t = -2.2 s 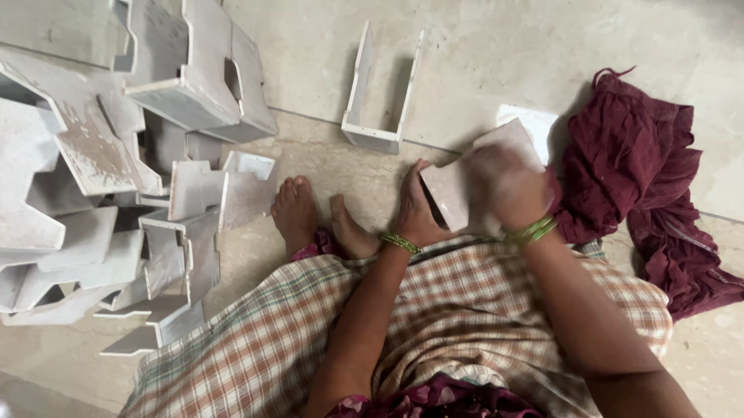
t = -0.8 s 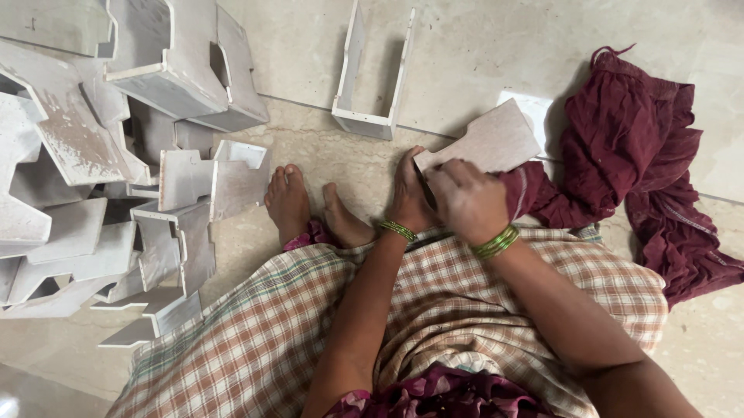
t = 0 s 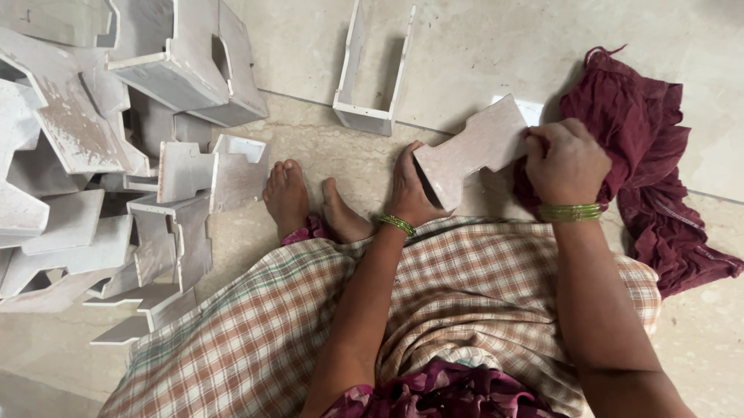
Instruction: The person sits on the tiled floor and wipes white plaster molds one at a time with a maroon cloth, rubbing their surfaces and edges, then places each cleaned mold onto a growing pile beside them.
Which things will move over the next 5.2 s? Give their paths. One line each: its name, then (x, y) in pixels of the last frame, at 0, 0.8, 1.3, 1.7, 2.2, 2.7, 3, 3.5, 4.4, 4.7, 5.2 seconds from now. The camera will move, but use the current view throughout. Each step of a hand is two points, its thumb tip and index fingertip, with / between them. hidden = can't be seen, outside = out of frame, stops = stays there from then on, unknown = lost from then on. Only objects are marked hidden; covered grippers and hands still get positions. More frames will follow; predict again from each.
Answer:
white U-shaped plaster mold: (471, 151) (476, 150) (471, 151) (470, 148) (469, 148) (466, 138) (458, 139) (483, 155) (470, 161) (484, 142) (482, 141)
maroon cloth: (628, 145) (615, 145) (627, 143) (621, 145) (626, 143) (615, 143) (620, 141) (646, 160) (633, 158) (627, 163) (626, 165)
left hand: (455, 206)/(415, 140) (453, 192)/(417, 140) (456, 208)/(418, 139) (455, 207)/(416, 139) (454, 204)/(415, 139) (452, 196)/(408, 132) (450, 191)/(400, 124) (469, 195)/(487, 103) (456, 151)/(456, 112) stops
right hand: (525, 136)/(524, 136) (449, 200)/(441, 196) (521, 112)/(519, 114) (500, 153)/(498, 154) (538, 134)/(538, 133) (536, 131)/(521, 131) (562, 124)/(547, 124) (553, 132)/(559, 119) (484, 128)/(482, 122) (454, 178)/(446, 174) (466, 188)/(460, 183)

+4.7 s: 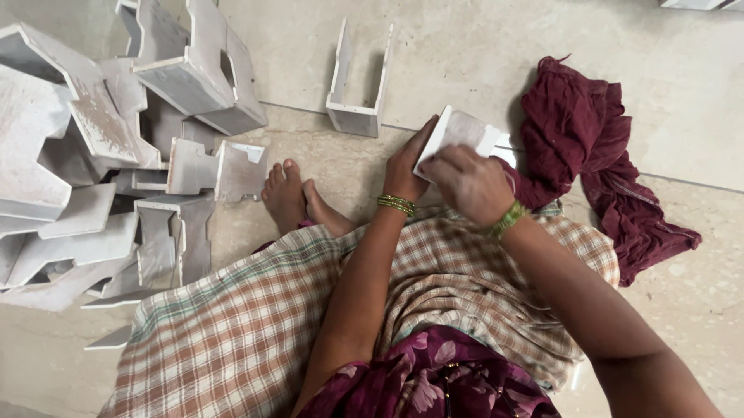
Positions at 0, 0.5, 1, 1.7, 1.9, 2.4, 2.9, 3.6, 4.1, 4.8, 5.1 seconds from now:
white U-shaped plaster mold: (460, 139) (459, 139) (460, 148) (455, 147) (442, 143) (418, 154) (418, 151) (417, 155) (432, 150) stops
left hand: (434, 153)/(432, 116) (439, 154)/(432, 115) (435, 152)/(431, 115) (430, 148)/(434, 110) (391, 144)/(412, 101) (458, 146)/(441, 102) (455, 146)/(433, 101) (456, 156)/(440, 108) (455, 163)/(438, 108) (463, 167)/(447, 110) (456, 168)/(437, 111)
right hand: (435, 167)/(428, 163) (447, 175)/(441, 170) (468, 181)/(464, 179) (514, 114)/(516, 110) (490, 130)/(487, 127) (463, 165)/(459, 154) (462, 164)/(460, 153) (446, 174)/(448, 171) (445, 145)/(444, 137) (472, 131)/(471, 123) (452, 144)/(451, 139)

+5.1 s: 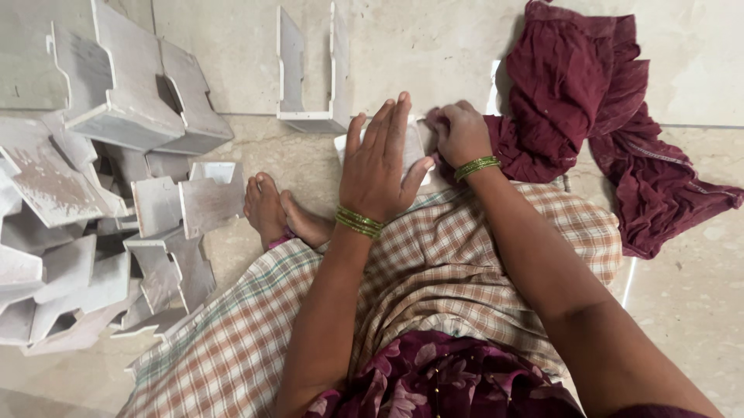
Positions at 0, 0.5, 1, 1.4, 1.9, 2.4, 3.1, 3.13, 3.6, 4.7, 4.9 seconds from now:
white U-shaped plaster mold: (401, 149) (401, 145) (394, 147) (392, 145) (391, 144) (397, 128) stops
left hand: (431, 159)/(399, 98) (424, 158)/(389, 97) (416, 156)/(381, 98) (412, 150)/(390, 98) (418, 145)/(400, 94) (451, 120)/(438, 72) (420, 94)/(373, 86) (418, 93)/(372, 85) (414, 94)/(372, 85) (420, 95)/(376, 83) (420, 94)/(375, 77)
right hand: (437, 118)/(435, 111) (437, 116)/(437, 109) (441, 117)/(441, 109) (446, 140)/(447, 137) (445, 140)/(445, 134) (446, 137)/(455, 125) (429, 130)/(436, 124) (429, 131)/(435, 124) (427, 125)/(428, 120) (436, 146)/(441, 141) (432, 142)/(434, 137)

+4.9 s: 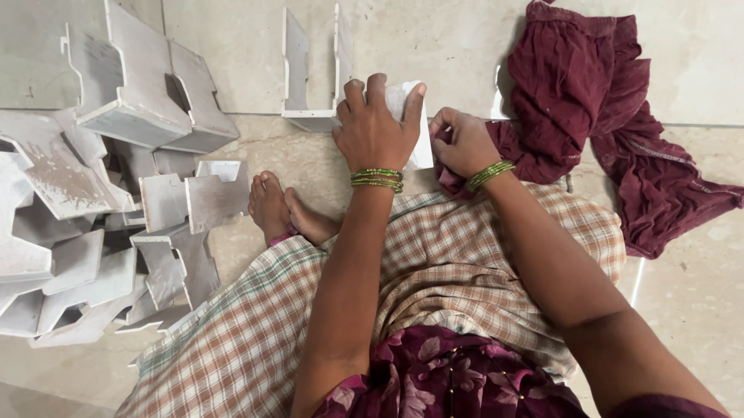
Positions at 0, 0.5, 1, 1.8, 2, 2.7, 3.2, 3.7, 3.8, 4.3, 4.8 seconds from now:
white U-shaped plaster mold: (403, 122) (394, 125) (405, 131) (411, 136) (377, 140) (387, 150) (351, 149) (349, 150) (347, 152) (353, 158) (344, 153)
left hand: (422, 93)/(378, 76) (338, 114)/(381, 63) (383, 136)/(434, 115) (417, 170)/(402, 92) (395, 175)/(363, 97) (404, 181)/(376, 106) (376, 169)/(319, 112) (374, 167)/(313, 115) (370, 171)/(308, 120) (360, 187)/(304, 149) (414, 167)/(398, 129)
right hand: (434, 141)/(436, 136) (447, 121)/(447, 117) (458, 106)/(460, 98) (439, 113)/(436, 104) (426, 114)/(422, 103) (420, 129)/(410, 114) (422, 146)/(418, 141) (422, 133)/(417, 130) (429, 136)/(425, 128) (424, 143)/(421, 129) (432, 137)/(433, 125)

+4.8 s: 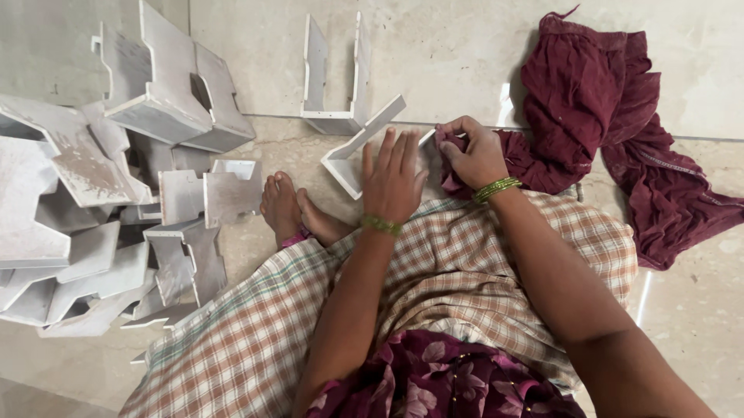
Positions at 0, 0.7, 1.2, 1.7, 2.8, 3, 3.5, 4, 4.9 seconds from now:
white U-shaped plaster mold: (358, 157) (358, 160) (370, 165) (369, 166) (381, 142) (423, 126) (398, 142) (407, 151) (424, 143)
maroon cloth: (587, 104) (590, 107) (590, 107) (590, 105) (605, 115) (603, 120) (588, 161) (538, 251) (565, 160)
left hand: (426, 173)/(411, 135) (422, 165)/(419, 155) (428, 188)/(429, 181) (430, 188)/(429, 182) (434, 169)/(440, 156) (424, 146)/(420, 134) (387, 136)/(379, 119) (382, 148)/(365, 120) (380, 161)/(379, 130)
right hand: (445, 144)/(445, 133) (439, 145)/(437, 146) (432, 135)/(432, 130) (435, 135)/(434, 130) (472, 146)/(466, 138) (483, 129)/(481, 120) (443, 140)/(445, 131) (464, 162)/(468, 131) (475, 211)/(483, 207)

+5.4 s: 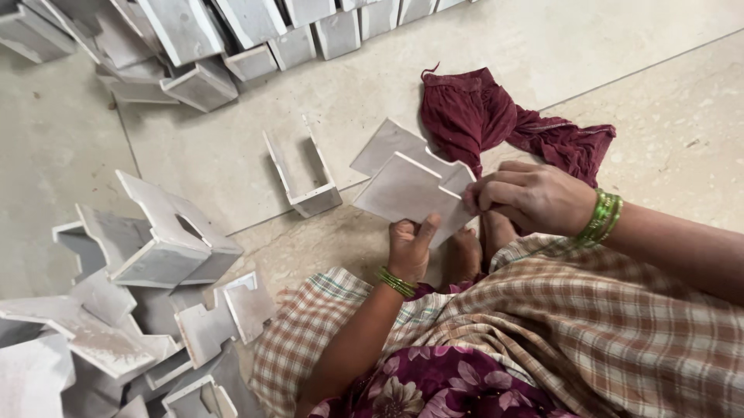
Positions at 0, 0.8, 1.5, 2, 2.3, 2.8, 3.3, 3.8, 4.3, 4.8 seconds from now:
white U-shaped plaster mold: (413, 183) (393, 191) (406, 193) (435, 209) (433, 207) (431, 207) (429, 206) (427, 204) (397, 192) (388, 198)
maroon cloth: (488, 116) (468, 116) (477, 118) (473, 114) (472, 117) (468, 115) (469, 116) (472, 117) (475, 117) (496, 121)
left hand: (432, 217)/(432, 225) (398, 221)/(403, 209) (399, 229)/(405, 213) (420, 246)/(433, 234) (425, 244)/(431, 235) (419, 248)/(431, 235) (420, 246)/(429, 233) (421, 237)/(426, 231) (388, 218)/(395, 196) (373, 201)/(379, 165)
right hand: (490, 205)/(489, 200) (472, 199)/(458, 200) (498, 189)/(486, 174) (487, 196)/(477, 190) (490, 210)/(480, 210) (499, 188)/(491, 186) (484, 191)/(482, 192) (479, 202)/(475, 198) (489, 194)/(481, 186) (446, 175)/(437, 170)

